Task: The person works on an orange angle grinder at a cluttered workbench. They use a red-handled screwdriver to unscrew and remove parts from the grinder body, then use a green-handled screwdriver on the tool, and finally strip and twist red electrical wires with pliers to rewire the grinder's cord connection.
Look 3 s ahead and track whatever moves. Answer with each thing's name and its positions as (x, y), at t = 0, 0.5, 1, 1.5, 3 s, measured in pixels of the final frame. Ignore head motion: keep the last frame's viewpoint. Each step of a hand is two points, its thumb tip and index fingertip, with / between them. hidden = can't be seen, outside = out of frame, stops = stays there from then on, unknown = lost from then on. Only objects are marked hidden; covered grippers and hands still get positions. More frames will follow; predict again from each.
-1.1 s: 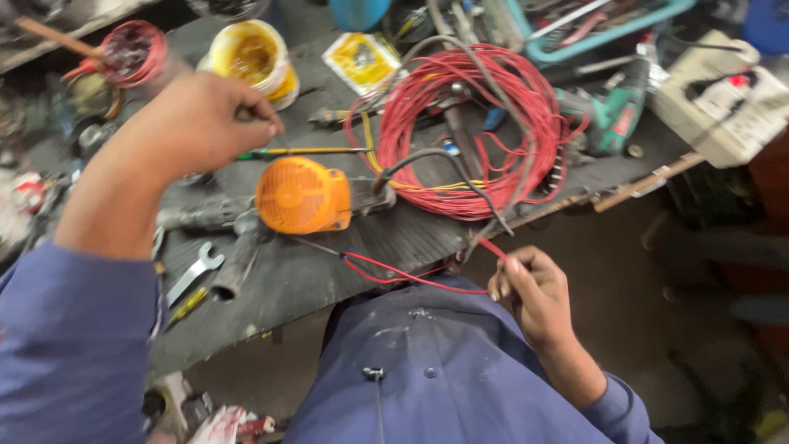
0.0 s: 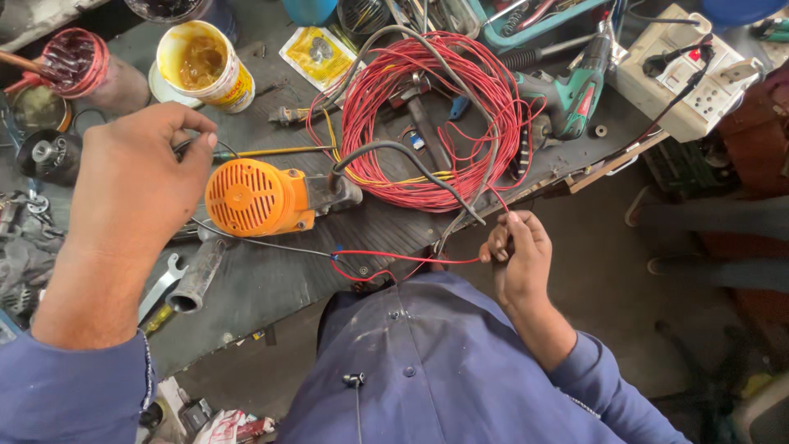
red test lead wire: (459, 261) (458, 266) (457, 261) (462, 259) (426, 240)
thin black test lead wire: (234, 238) (238, 238) (238, 237) (241, 238) (416, 239)
left hand: (210, 136)/(204, 125) (211, 137)/(205, 128) (214, 136)/(208, 128) (180, 127)/(166, 129) (432, 261)/(446, 272)
right hand: (509, 216)/(501, 222) (502, 215)/(493, 222) (494, 205)/(487, 213) (507, 203)/(500, 211) (656, 64)/(675, 50)

